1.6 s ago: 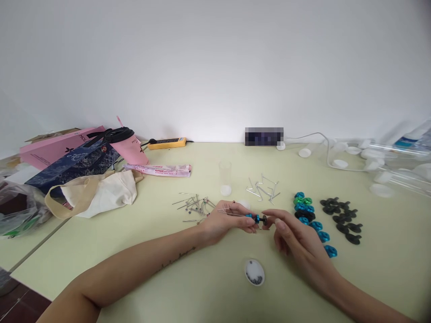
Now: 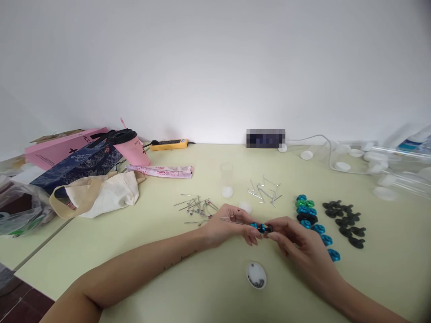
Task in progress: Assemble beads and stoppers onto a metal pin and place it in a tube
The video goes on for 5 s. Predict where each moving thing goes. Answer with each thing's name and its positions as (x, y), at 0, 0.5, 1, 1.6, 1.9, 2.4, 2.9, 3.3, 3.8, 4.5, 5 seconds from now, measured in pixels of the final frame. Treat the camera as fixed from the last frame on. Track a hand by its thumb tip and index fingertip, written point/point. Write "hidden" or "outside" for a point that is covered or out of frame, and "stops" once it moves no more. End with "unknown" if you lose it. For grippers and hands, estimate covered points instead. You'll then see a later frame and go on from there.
right hand: (270, 230)/(266, 231) (267, 230)/(265, 233) (269, 232)/(264, 231) (269, 230)/(265, 236) (267, 232)/(266, 234) (267, 232)/(268, 241) (266, 233)/(266, 232) (267, 231)/(265, 232) (277, 223)/(267, 231) (267, 231)/(267, 233) (267, 231)/(268, 240)

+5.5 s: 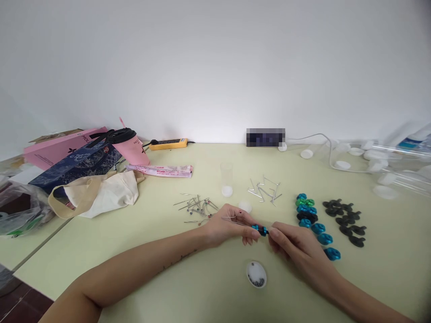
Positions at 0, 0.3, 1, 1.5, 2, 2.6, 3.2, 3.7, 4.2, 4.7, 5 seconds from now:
right hand: (268, 227)/(278, 251) (266, 231)/(268, 238) (267, 231)/(276, 252) (266, 232)/(270, 242) (267, 233)/(267, 235) (265, 233)/(268, 240) (266, 234)/(270, 242) (265, 233)/(268, 241) (266, 233)/(272, 250) (267, 233)/(267, 242) (269, 230)/(274, 254)

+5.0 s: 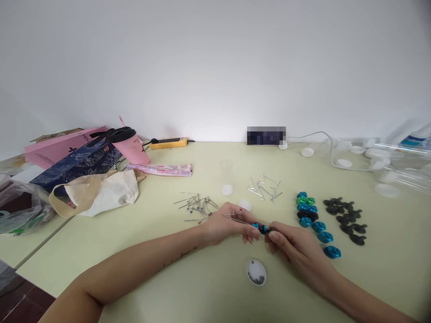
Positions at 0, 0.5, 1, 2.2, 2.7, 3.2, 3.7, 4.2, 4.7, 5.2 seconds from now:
metal pin with blue beads and black stopper: (261, 228) (260, 226) (259, 219) (260, 222) (260, 225) stops
left hand: (261, 235)/(260, 229) (260, 233)/(258, 228) (258, 224)/(259, 221) (260, 230)/(260, 224) (261, 233)/(259, 227) stops
right hand: (269, 229)/(274, 252) (267, 228)/(271, 242) (278, 223)/(267, 222) (266, 226)/(267, 230) (266, 229)/(270, 240) (265, 230)/(269, 236) (266, 229)/(270, 241) (266, 230)/(268, 237) (266, 232)/(266, 234) (266, 232)/(268, 240)

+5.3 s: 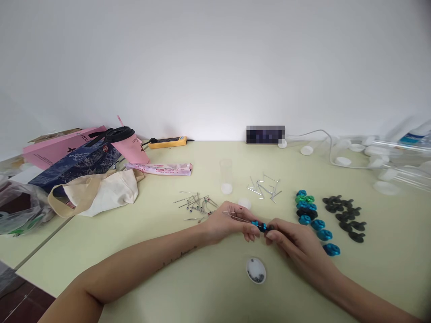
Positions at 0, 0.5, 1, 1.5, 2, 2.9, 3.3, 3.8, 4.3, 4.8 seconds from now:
metal pin with blue beads and black stopper: (260, 226) (260, 225) (258, 217) (258, 217) (258, 217) (258, 217) (259, 220) stops
left hand: (260, 233)/(260, 227) (261, 233)/(260, 226) (258, 223)/(258, 218) (258, 223)/(257, 218) (258, 222)/(258, 217) (258, 223)/(258, 219) (260, 228)/(260, 223) stops
right hand: (266, 230)/(269, 242) (269, 226)/(271, 243) (278, 221)/(267, 227) (281, 220)/(263, 214) (280, 219)/(263, 218) (284, 218)/(264, 219) (267, 226)/(268, 237) stops

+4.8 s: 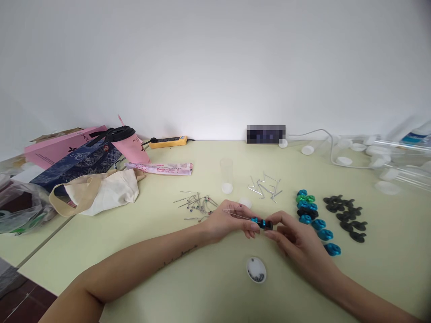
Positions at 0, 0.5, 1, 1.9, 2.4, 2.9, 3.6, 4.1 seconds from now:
right hand: (267, 228)/(268, 234) (266, 228)/(269, 235) (269, 228)/(267, 231) (267, 229)/(268, 235) (265, 228)/(269, 238) (267, 229)/(268, 235) (266, 229)/(269, 234) (272, 220)/(274, 248)

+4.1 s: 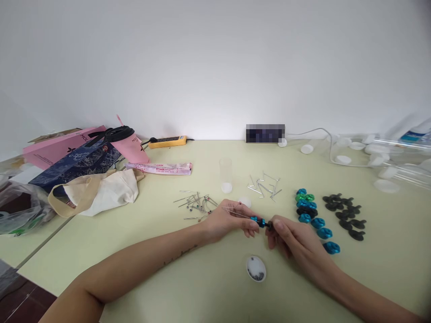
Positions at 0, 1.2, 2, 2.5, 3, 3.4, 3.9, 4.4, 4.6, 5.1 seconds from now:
left hand: (260, 229)/(260, 223) (258, 221)/(259, 222) (259, 222)/(259, 222) (258, 222)/(260, 223) (258, 221)/(260, 222) stops
right hand: (271, 219)/(273, 247) (266, 227)/(265, 228) (266, 227)/(264, 226) (264, 226)/(267, 236) (281, 217)/(266, 222) (280, 218)/(267, 231) (278, 220)/(271, 244) (290, 226)/(264, 231) (290, 222)/(264, 222) (284, 218)/(266, 234)

